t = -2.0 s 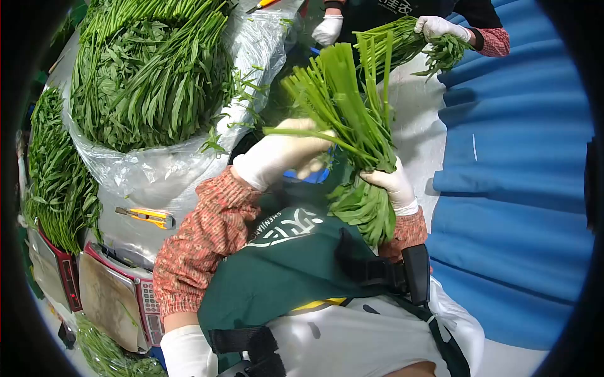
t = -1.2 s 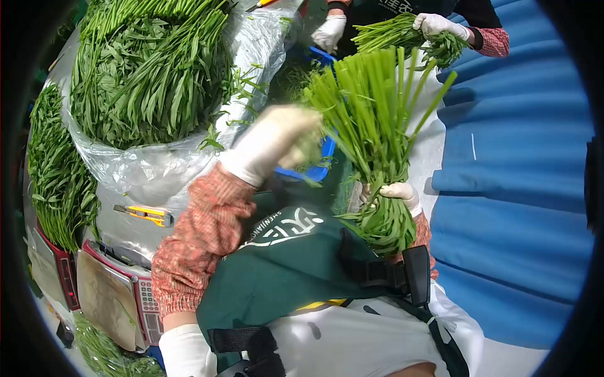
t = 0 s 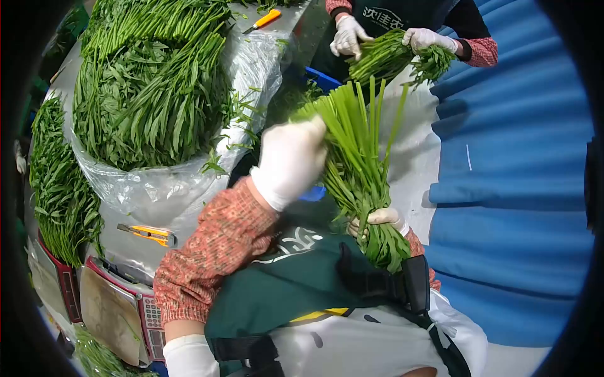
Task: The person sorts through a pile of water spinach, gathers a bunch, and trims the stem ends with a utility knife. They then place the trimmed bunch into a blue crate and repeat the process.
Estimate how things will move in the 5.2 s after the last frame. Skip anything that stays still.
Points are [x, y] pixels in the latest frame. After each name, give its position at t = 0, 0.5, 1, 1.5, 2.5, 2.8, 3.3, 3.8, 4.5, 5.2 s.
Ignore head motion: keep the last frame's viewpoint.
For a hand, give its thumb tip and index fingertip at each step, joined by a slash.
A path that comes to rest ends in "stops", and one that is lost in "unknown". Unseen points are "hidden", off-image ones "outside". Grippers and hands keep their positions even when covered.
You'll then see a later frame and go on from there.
bunch of water spinach: [366, 174] [386, 174] [374, 182] [371, 181] [374, 179] [375, 179] [366, 178] [362, 172] [351, 156] [370, 163]
left hand: [316, 137]/[316, 127] [288, 115]/[291, 86] [322, 98]/[314, 93] [348, 155]/[349, 148] [321, 135]/[324, 116] [339, 169]/[332, 161] [330, 141]/[324, 150] [332, 152]/[328, 154] [325, 139]/[322, 143] [262, 85]/[263, 88]
right hand: [369, 218]/[352, 218] [389, 207]/[372, 210] [378, 218]/[357, 214] [372, 211]/[360, 215] [370, 215]/[359, 199] [370, 216]/[359, 211] [364, 219]/[352, 205] [366, 217]/[353, 217] [353, 200]/[335, 190] [373, 200]/[362, 198]

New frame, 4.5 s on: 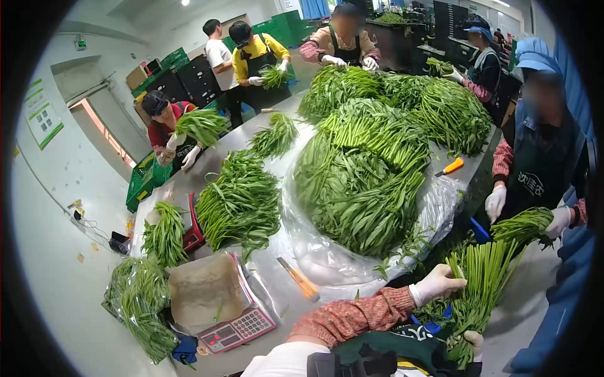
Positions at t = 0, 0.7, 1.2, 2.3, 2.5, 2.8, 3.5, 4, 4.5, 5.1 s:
bunch of water spinach: [475, 300] [483, 309] [484, 311] [483, 319] [479, 318] [472, 318] [475, 315] [473, 315] [470, 314] [490, 311]
left hand: [465, 281]/[463, 283] [446, 233]/[445, 235] [468, 271]/[472, 258] [471, 270]/[477, 265] [465, 279]/[470, 272] [462, 287]/[465, 284] [464, 292]/[464, 290] [454, 296]/[459, 293] [456, 292]/[461, 288] [443, 241]/[442, 245]
right hand: [460, 332]/[452, 321] [472, 337]/[466, 333] [469, 338]/[468, 328] [470, 354]/[460, 338] [462, 357]/[460, 337] [459, 353]/[461, 328] [457, 355]/[462, 329] [456, 352]/[463, 330] [456, 352]/[462, 325] [484, 341]/[472, 341]

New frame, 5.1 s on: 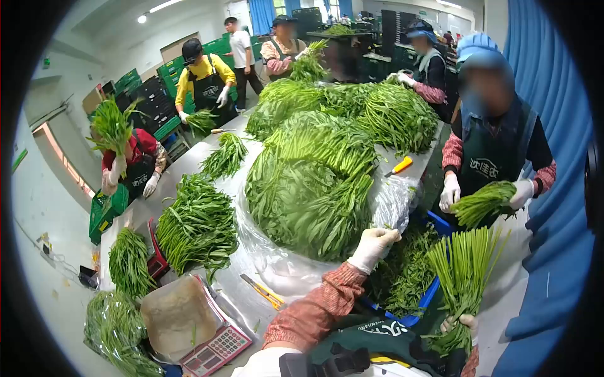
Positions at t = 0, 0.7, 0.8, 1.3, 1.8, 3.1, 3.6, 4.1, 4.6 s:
bunch of water spinach: [462, 290] [456, 285] [456, 284] [455, 284] [451, 283] [446, 281] [449, 275] [471, 275] [458, 286]
left hand: [397, 235]/[398, 239] [409, 247]/[405, 248] [410, 244]/[408, 241] [412, 249]/[410, 254] [410, 254]/[409, 256] [409, 253]/[409, 258] [417, 249]/[416, 255] [447, 246]/[446, 253] [435, 260]/[437, 263]
right hand: [464, 319]/[452, 322] [461, 309]/[447, 315] [460, 308]/[446, 313] [457, 308]/[445, 312] [454, 306]/[443, 315] [446, 304]/[434, 306] [452, 301]/[439, 304] [468, 303]/[457, 308] [457, 312]/[446, 318]

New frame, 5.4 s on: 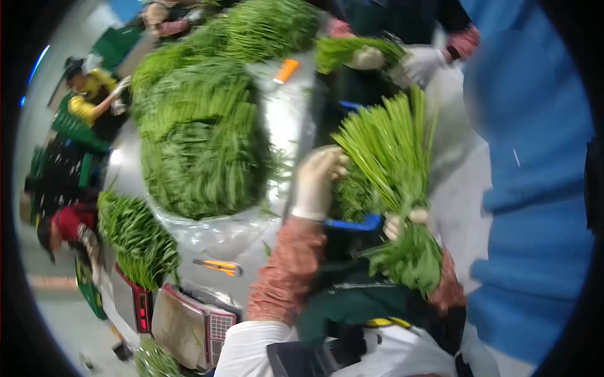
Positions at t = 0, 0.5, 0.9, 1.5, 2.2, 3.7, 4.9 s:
bunch of water spinach: [404, 187] [401, 194] [379, 207] [364, 212] [378, 210] [361, 192] [366, 193]
left hand: [333, 157]/[340, 155] [348, 175]/[347, 164] [339, 191]/[335, 186] [327, 191]/[315, 171] [275, 141]/[271, 134] [320, 176]/[324, 170] [310, 163]/[308, 161]
right hand: [414, 216]/[401, 225] [402, 221]/[387, 220] [372, 240]/[362, 223] [357, 246]/[349, 231] [374, 244]/[364, 229] [360, 230]/[354, 202] [366, 231]/[357, 211]

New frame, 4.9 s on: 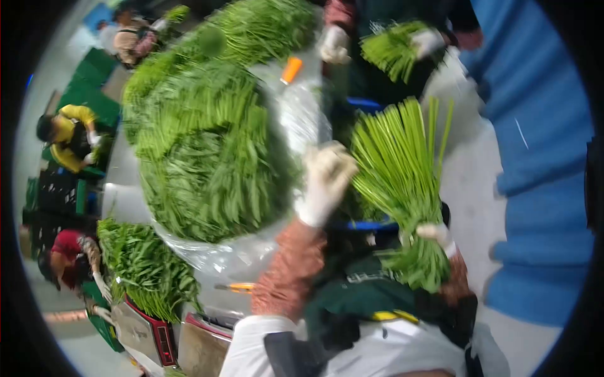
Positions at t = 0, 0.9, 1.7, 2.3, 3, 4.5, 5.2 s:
bunch of water spinach: [411, 193] [426, 209] [425, 211] [419, 202] [420, 208] [442, 212] [445, 214]
left hand: [353, 167]/[351, 166] [354, 146]/[354, 147] [368, 159]/[374, 155] [379, 195]/[370, 180] [355, 177]/[348, 166] [315, 162]/[316, 156] [367, 164]/[373, 169]
right hand: [417, 233]/[402, 212] [428, 248]/[416, 222] [437, 249]/[410, 231] [429, 236]/[408, 215] [431, 248]/[411, 222] [458, 239]/[430, 231] [466, 234]/[423, 215]

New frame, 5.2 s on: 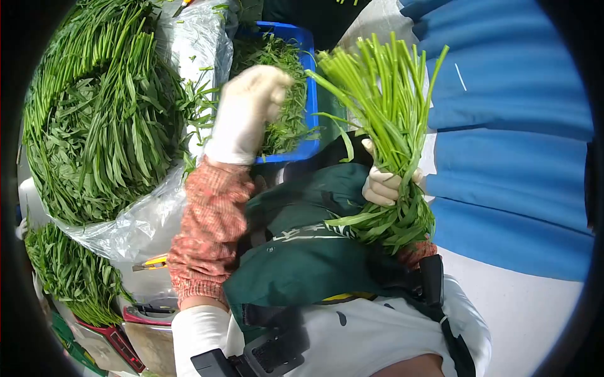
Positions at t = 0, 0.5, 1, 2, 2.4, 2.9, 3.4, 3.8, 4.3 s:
bunch of water spinach: [393, 146] [384, 147] [369, 146] [367, 152] [354, 161] [347, 164] [367, 156] [365, 153] [358, 157]
left hand: [281, 76]/[290, 84] [306, 115]/[317, 125] [242, 79]/[231, 81] [310, 145]/[314, 121] [299, 156]/[297, 141] [309, 155]/[297, 149] [205, 80]/[205, 71] [303, 139]/[307, 124] [308, 154]/[300, 146]
right hand: [420, 173]/[361, 146] [410, 180]/[375, 182] [382, 181]/[356, 166] [381, 198]/[353, 156] [374, 214]/[344, 164] [366, 214]/[339, 161] [387, 200]/[360, 164] [381, 198]/[355, 158] [373, 202]/[352, 156]

